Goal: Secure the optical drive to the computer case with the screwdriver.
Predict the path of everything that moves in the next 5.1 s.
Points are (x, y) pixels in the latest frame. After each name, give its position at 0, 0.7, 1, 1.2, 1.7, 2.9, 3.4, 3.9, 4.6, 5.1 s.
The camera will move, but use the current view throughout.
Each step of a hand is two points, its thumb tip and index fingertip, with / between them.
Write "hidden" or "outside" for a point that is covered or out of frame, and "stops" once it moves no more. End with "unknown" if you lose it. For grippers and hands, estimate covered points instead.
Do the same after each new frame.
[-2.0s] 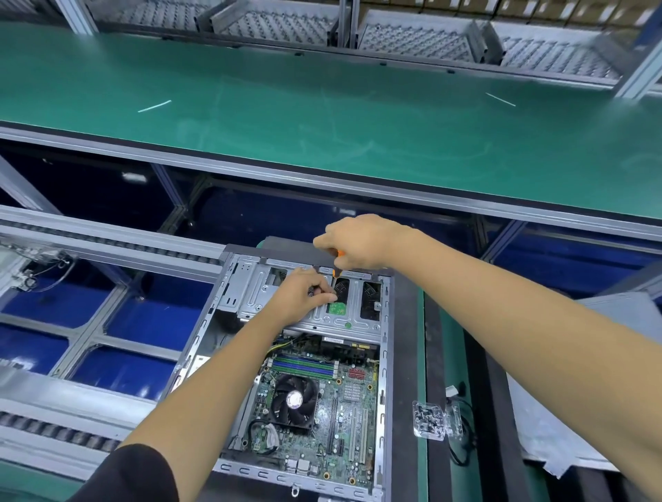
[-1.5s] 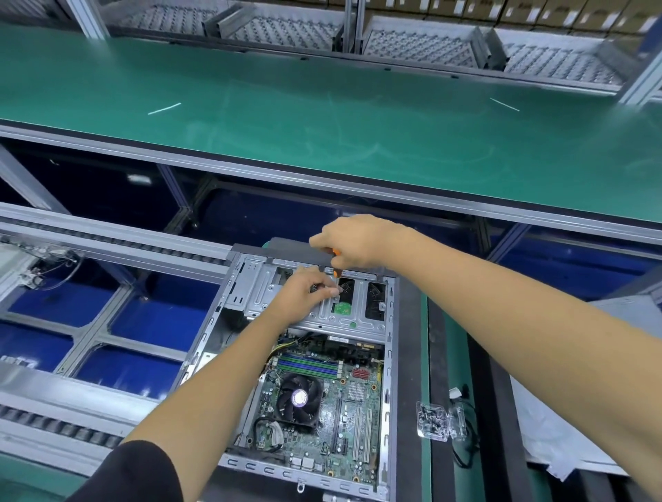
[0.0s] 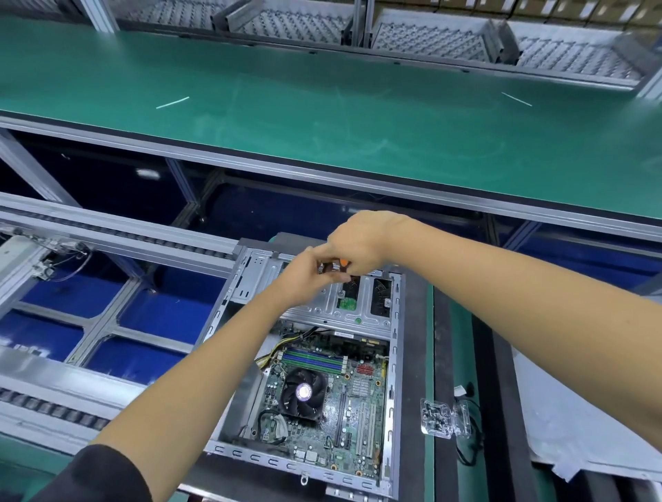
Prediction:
left hand: (350, 276)/(349, 266) (344, 270)/(339, 269) (349, 271)/(342, 273) (347, 271)/(345, 271) (346, 272)/(349, 269) (353, 278)/(333, 271) (352, 275)/(338, 266) (350, 271)/(333, 266) (353, 276)/(344, 270) (343, 273)/(336, 263)
right hand: (342, 263)/(326, 258) (339, 252)/(334, 246) (343, 255)/(334, 242) (347, 252)/(340, 250) (346, 256)/(340, 253) (336, 251)/(343, 249) (338, 248)/(344, 244) (339, 250)/(342, 244) (340, 252)/(345, 247) (342, 262)/(338, 256)

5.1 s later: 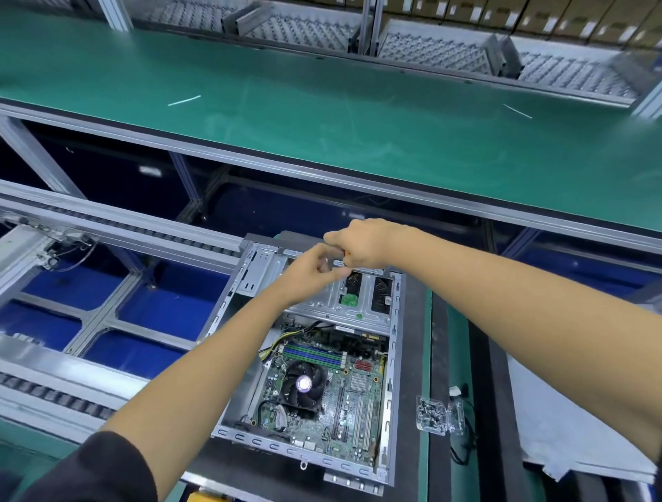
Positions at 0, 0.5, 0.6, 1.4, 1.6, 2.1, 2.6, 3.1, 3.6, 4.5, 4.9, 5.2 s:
orange and black screwdriver: (342, 260) (358, 271) (362, 272) (371, 283) (375, 286) (389, 281) (399, 275) (409, 264) (406, 267) (404, 266) (404, 272) (402, 264)
left hand: (347, 269)/(340, 260) (326, 315)/(330, 301) (326, 313)/(326, 302) (337, 318)/(341, 315) (335, 317)/(340, 315) (351, 315)/(350, 315) (364, 305)/(366, 308) (376, 293)/(381, 292) (386, 286)/(394, 295) (381, 294)/(386, 291) (400, 282)/(392, 281) (395, 284)/(391, 286)
right hand: (346, 258)/(343, 252) (371, 260)/(371, 254) (376, 261)/(376, 255) (388, 274)/(384, 263) (391, 277)/(390, 266) (405, 275)/(403, 264) (411, 264)/(413, 255) (421, 252)/(420, 247) (413, 255)/(409, 252) (404, 261)/(414, 255) (402, 252)/(422, 256) (410, 259)/(402, 251)

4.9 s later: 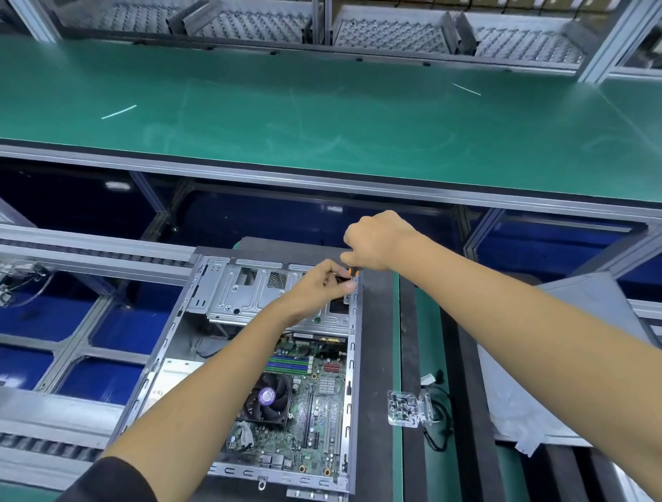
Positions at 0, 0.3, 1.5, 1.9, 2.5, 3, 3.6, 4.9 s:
left hand: (352, 280)/(345, 280) (349, 282)/(344, 285) (355, 286)/(349, 285) (351, 287)/(344, 288) (347, 286)/(343, 286) (352, 287)/(344, 286) (344, 287)/(341, 287) (300, 311)/(303, 330)
right hand: (349, 249)/(369, 252) (357, 256)/(348, 249) (365, 252)/(364, 246) (357, 257)/(346, 250) (346, 254)/(339, 247) (349, 257)/(345, 247) (348, 252)/(336, 251) (355, 250)/(347, 250)

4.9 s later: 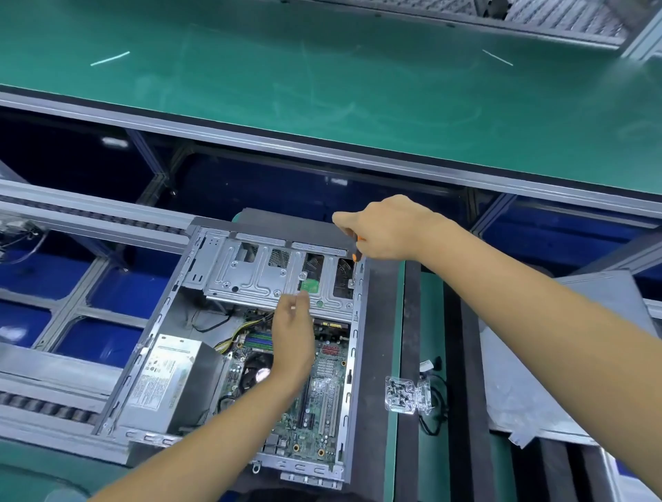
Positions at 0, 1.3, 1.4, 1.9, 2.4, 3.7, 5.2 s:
orange and black screwdriver: (356, 252) (351, 257) (355, 256) (354, 259) (356, 255) (350, 267) (356, 271)
left hand: (303, 294)/(305, 314) (348, 329)/(322, 336) (347, 329)/(322, 336) (348, 329)/(321, 336) (337, 326)/(320, 344) (347, 300)/(345, 298) (365, 290)/(353, 284)
right hand: (367, 233)/(357, 233) (351, 245)/(352, 242) (353, 241)/(353, 238) (354, 243)/(358, 242) (359, 245)/(357, 244) (354, 261)/(353, 258) (352, 260)/(368, 256)

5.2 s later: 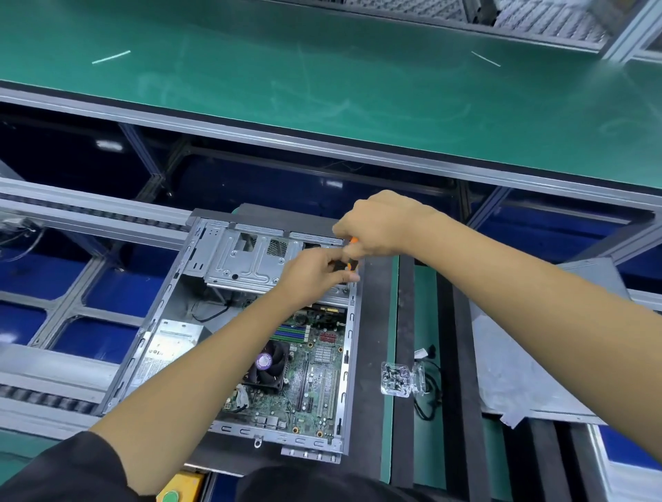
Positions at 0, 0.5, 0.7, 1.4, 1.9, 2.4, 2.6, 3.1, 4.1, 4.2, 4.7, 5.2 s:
right hand: (348, 243)/(363, 239) (351, 247)/(372, 243) (352, 251)/(346, 238) (351, 243)/(366, 238) (347, 241)/(366, 238) (352, 243)/(357, 238) (348, 241)/(372, 239) (345, 241)/(371, 241) (346, 252)/(354, 245) (354, 262)/(344, 248) (356, 260)/(345, 258) (353, 256)/(340, 253)

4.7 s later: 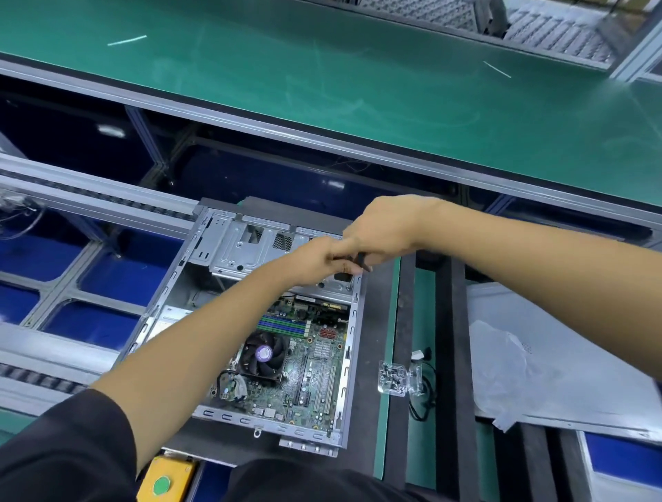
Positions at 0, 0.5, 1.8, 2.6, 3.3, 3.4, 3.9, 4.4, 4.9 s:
orange and black screwdriver: (359, 259) (357, 251) (361, 250) (357, 248) (360, 252) (359, 253) (357, 248) (354, 244) hidden
left hand: (359, 272)/(367, 264) (363, 268)/(364, 259) (368, 256)/(356, 258) (369, 260)/(366, 277) (368, 258)/(359, 260) (366, 261)/(361, 267) (363, 263)/(358, 279) (365, 260)/(345, 271) (358, 263)/(350, 275)
right hand: (364, 256)/(353, 253) (361, 252)/(349, 247) (360, 239)/(368, 232) (360, 253)/(353, 237) (362, 243)/(368, 240) (355, 243)/(364, 236) (352, 249)/(354, 237) (353, 246)/(356, 230) (344, 247)/(349, 237)

